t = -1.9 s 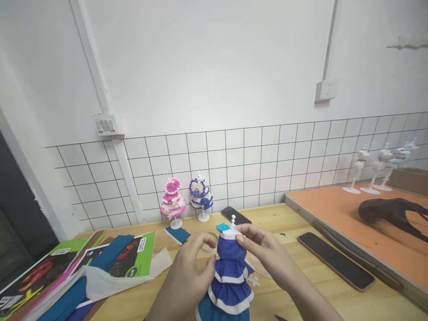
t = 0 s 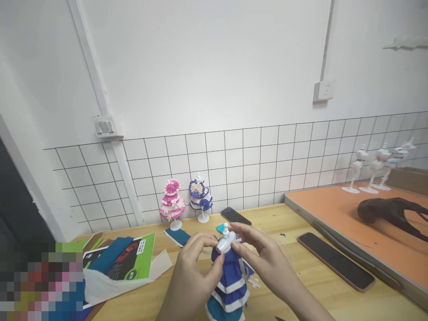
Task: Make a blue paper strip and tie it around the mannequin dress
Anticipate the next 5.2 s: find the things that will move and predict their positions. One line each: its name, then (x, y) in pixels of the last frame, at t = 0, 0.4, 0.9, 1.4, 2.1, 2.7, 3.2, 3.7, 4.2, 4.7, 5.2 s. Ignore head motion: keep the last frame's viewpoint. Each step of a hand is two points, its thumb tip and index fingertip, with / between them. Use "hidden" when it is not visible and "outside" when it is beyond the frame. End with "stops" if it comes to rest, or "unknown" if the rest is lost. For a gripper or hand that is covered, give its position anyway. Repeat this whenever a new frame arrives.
small mannequin in a blue and teal tiered dress: (227, 284) (226, 280) (223, 280) (219, 280) (224, 285) (224, 286) (225, 285) stops
right hand: (234, 242)/(229, 227) (234, 240)/(235, 241) (236, 250)/(237, 257) (233, 272)/(227, 277) (232, 259)/(224, 260) (230, 258)/(222, 261) (229, 254)/(226, 257) (229, 252)/(226, 257) (229, 250)/(223, 254) (231, 251)/(225, 250) (229, 248)/(225, 252)

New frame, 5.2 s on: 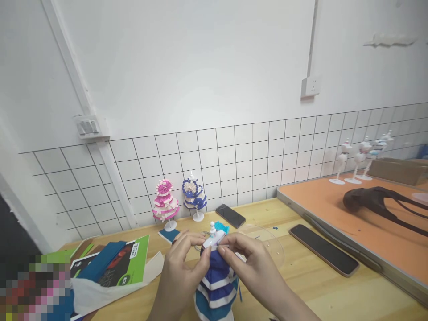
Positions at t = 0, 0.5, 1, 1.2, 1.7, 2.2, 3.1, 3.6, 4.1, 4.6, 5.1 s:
small mannequin in a blue and teal tiered dress: (216, 283) (217, 282) (217, 279) (217, 277) (217, 275) (228, 276) (229, 277) (228, 285) (222, 282) stops
left hand: (206, 248)/(207, 250) (207, 249)/(208, 250) (206, 245)/(209, 246) (209, 243)/(211, 241) (207, 241)/(211, 237) (212, 251)/(215, 247) (213, 255)/(220, 259) (213, 252)/(207, 230) (207, 249)/(202, 226) (207, 251)/(204, 231) (206, 251)/(203, 231)
right hand: (221, 247)/(217, 252) (221, 244)/(224, 252) (223, 241)/(216, 234) (223, 238)/(218, 230) (223, 239)/(219, 229) (232, 225)/(226, 225) (230, 228)/(226, 228) (223, 244)/(218, 231) (224, 250)/(220, 222) (227, 242)/(217, 235) (224, 246)/(219, 242)

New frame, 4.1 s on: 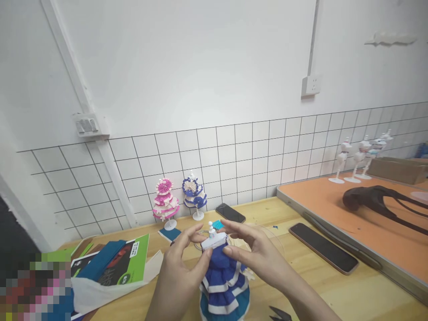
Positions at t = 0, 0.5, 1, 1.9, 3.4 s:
left hand: (208, 247)/(203, 225) (208, 249)/(205, 229) (207, 249)/(204, 229) (205, 245)/(201, 227) (192, 234)/(195, 220)
right hand: (225, 248)/(221, 221) (228, 240)/(218, 233) (225, 244)/(220, 240) (222, 239)/(215, 236) (221, 241)/(215, 238)

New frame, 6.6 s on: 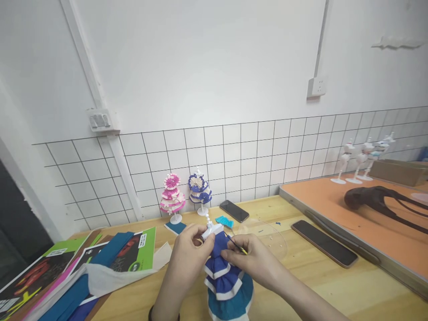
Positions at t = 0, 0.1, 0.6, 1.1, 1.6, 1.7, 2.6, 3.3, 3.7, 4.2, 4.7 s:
small mannequin in a blue and teal tiered dress: (225, 275) (225, 274) (236, 285) (228, 260) (215, 204) (217, 204) (226, 216) (192, 270) (195, 287) (191, 291) (194, 287)
black thread snips with yellow handles: (238, 247) (240, 245) (244, 220) (266, 214) (278, 230) (278, 229) (278, 254) outside outside outside outside
left hand: (216, 233)/(216, 236) (216, 234)/(217, 232) (231, 246)/(223, 218) (212, 225)/(206, 213) (242, 234)/(246, 230) (235, 230)/(242, 229) (240, 240)/(240, 235) (211, 309)/(201, 289) (207, 314)/(219, 315) outside outside
right hand: (220, 253)/(231, 264) (224, 252)/(230, 262) (230, 224)/(231, 235) (249, 215)/(256, 234) (256, 224)/(248, 231) (256, 226)/(249, 233) (254, 249)/(253, 251) (222, 320)/outside outside outside outside

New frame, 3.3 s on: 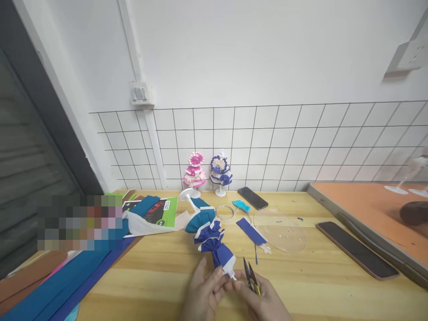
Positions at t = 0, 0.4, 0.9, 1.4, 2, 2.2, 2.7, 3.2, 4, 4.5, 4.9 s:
small mannequin in a blue and teal tiered dress: (209, 235) (211, 247) (208, 249) (211, 247) (214, 250) (217, 250) (221, 249) (223, 248) stops
black thread snips with yellow handles: (253, 281) (257, 292) (249, 301) (249, 300) (246, 294) (248, 292) (257, 285) (261, 284) (260, 281) stops
left hand: (224, 266)/(215, 251) (220, 269)/(229, 273) (223, 282)/(208, 288) (227, 279)/(216, 278) (231, 278)/(226, 276) (233, 276)/(230, 275) (243, 278)/(233, 277) (248, 277)/(237, 273) (251, 274)/(240, 274) stops
right hand: (234, 276)/(230, 279) (234, 288)/(237, 306) (229, 293)/(238, 315) (250, 301)/(252, 306) (255, 305)/(250, 296) (255, 303)/(251, 294) (261, 298)/(260, 287) (264, 293)/(263, 286) (267, 294)/(263, 281) (268, 297)/(263, 282) (269, 294)/(265, 278)

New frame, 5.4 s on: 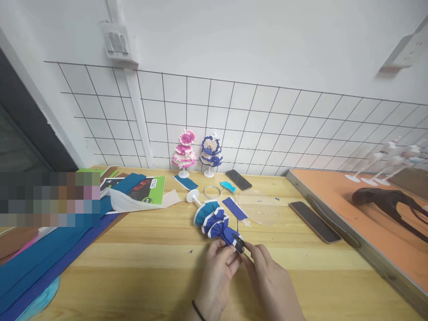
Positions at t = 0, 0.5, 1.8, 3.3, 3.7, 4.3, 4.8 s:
black thread snips with yellow handles: (241, 246) (243, 248) (247, 248) (234, 245) (231, 241) stops
left hand: (237, 247)/(227, 244) (234, 247)/(227, 249) (229, 241)/(222, 240) stops
right hand: (246, 255)/(244, 246) (249, 259)/(246, 249) (253, 260)/(249, 250) (252, 268)/(240, 247) (246, 261)/(234, 242) stops

